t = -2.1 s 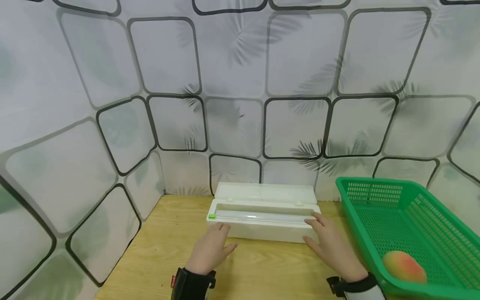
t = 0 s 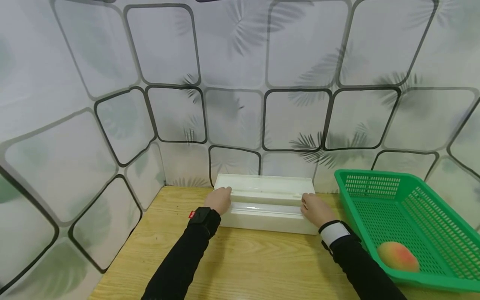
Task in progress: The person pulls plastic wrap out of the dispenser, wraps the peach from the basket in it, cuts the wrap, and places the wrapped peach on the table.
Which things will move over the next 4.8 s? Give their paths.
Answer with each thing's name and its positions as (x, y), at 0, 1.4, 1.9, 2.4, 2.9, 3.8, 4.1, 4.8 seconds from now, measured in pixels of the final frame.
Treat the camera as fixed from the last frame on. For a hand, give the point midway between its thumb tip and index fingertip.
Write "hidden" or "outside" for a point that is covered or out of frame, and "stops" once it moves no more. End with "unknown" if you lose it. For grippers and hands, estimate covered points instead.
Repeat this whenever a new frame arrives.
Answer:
clear plastic wrap sheet: (266, 206) (266, 198) (266, 192) (266, 186) (268, 182) (267, 174) (268, 171) (269, 168)
left hand: (229, 197) (222, 189) (220, 179) (219, 170) (219, 161) (217, 143) (214, 137) (210, 128)
right hand: (303, 204) (311, 191) (313, 182) (314, 170) (317, 160) (323, 143) (327, 136) (334, 126)

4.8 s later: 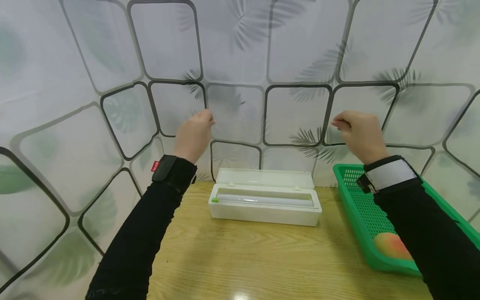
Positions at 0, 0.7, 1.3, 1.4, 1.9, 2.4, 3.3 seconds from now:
clear plastic wrap sheet: (270, 163) (270, 167) (272, 179) (271, 181) (273, 194) (273, 211) (273, 240)
left hand: (213, 123) (207, 135) (200, 163) (200, 169) (204, 196) (210, 224) (220, 275)
right hand: (333, 122) (341, 129) (349, 153) (351, 158) (353, 184) (358, 211) (345, 263)

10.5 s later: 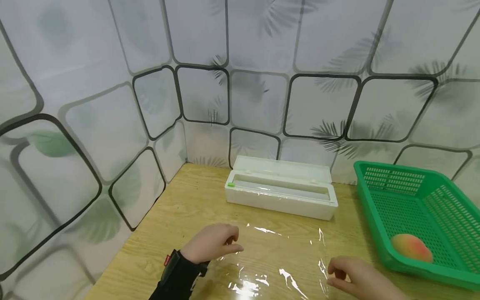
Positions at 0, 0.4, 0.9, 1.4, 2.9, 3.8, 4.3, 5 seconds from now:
yellow and red peach: (412, 248) (412, 248) (412, 248) (412, 248) (412, 248) (406, 244) (406, 243) (412, 224)
left hand: (239, 247) (244, 237) (243, 226) (237, 227) stops
right hand: (328, 280) (322, 258) (324, 242) (328, 237) (398, 230) (402, 241) (403, 240) (414, 220)

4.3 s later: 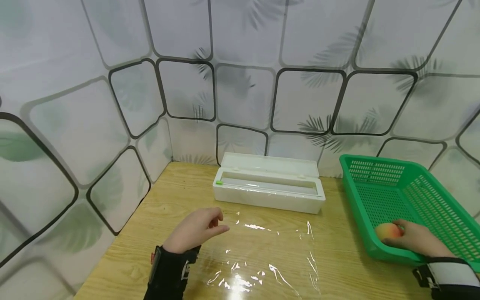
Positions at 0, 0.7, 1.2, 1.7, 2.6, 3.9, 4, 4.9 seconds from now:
yellow and red peach: (390, 233) (395, 215) (370, 204) (298, 232) (262, 256) stops
left hand: (226, 225) (227, 225) (227, 226) (226, 225) (224, 224) (234, 249) (235, 256) (225, 285)
right hand: (387, 230) (397, 211) (373, 201) (299, 229) (264, 251) (288, 275) (290, 283) (289, 295)

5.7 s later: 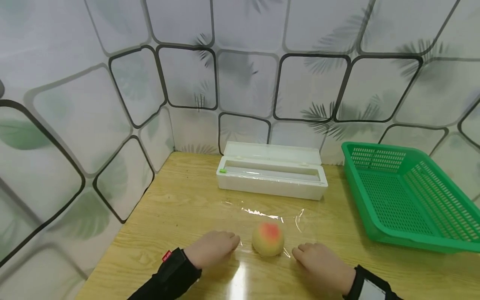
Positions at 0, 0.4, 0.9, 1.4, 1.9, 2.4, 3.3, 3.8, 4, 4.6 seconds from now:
clear plastic wrap sheet: (268, 226) (268, 224) (271, 224) (275, 224) (278, 223) (278, 221) (273, 213) (270, 214) (269, 213) (272, 210)
yellow and red peach: (268, 239) (268, 239) (268, 239) (271, 239) (271, 236) (270, 228) (266, 220) (266, 218) (266, 218) (271, 218)
left hand: (232, 248) (234, 237) (256, 235) (268, 241) (269, 233) (270, 219) (265, 208) (237, 213) (226, 206) (270, 217)
right hand: (298, 260) (301, 252) (302, 253) (302, 256) (311, 251) (319, 226) (272, 227) (272, 225) (272, 224) (273, 220)

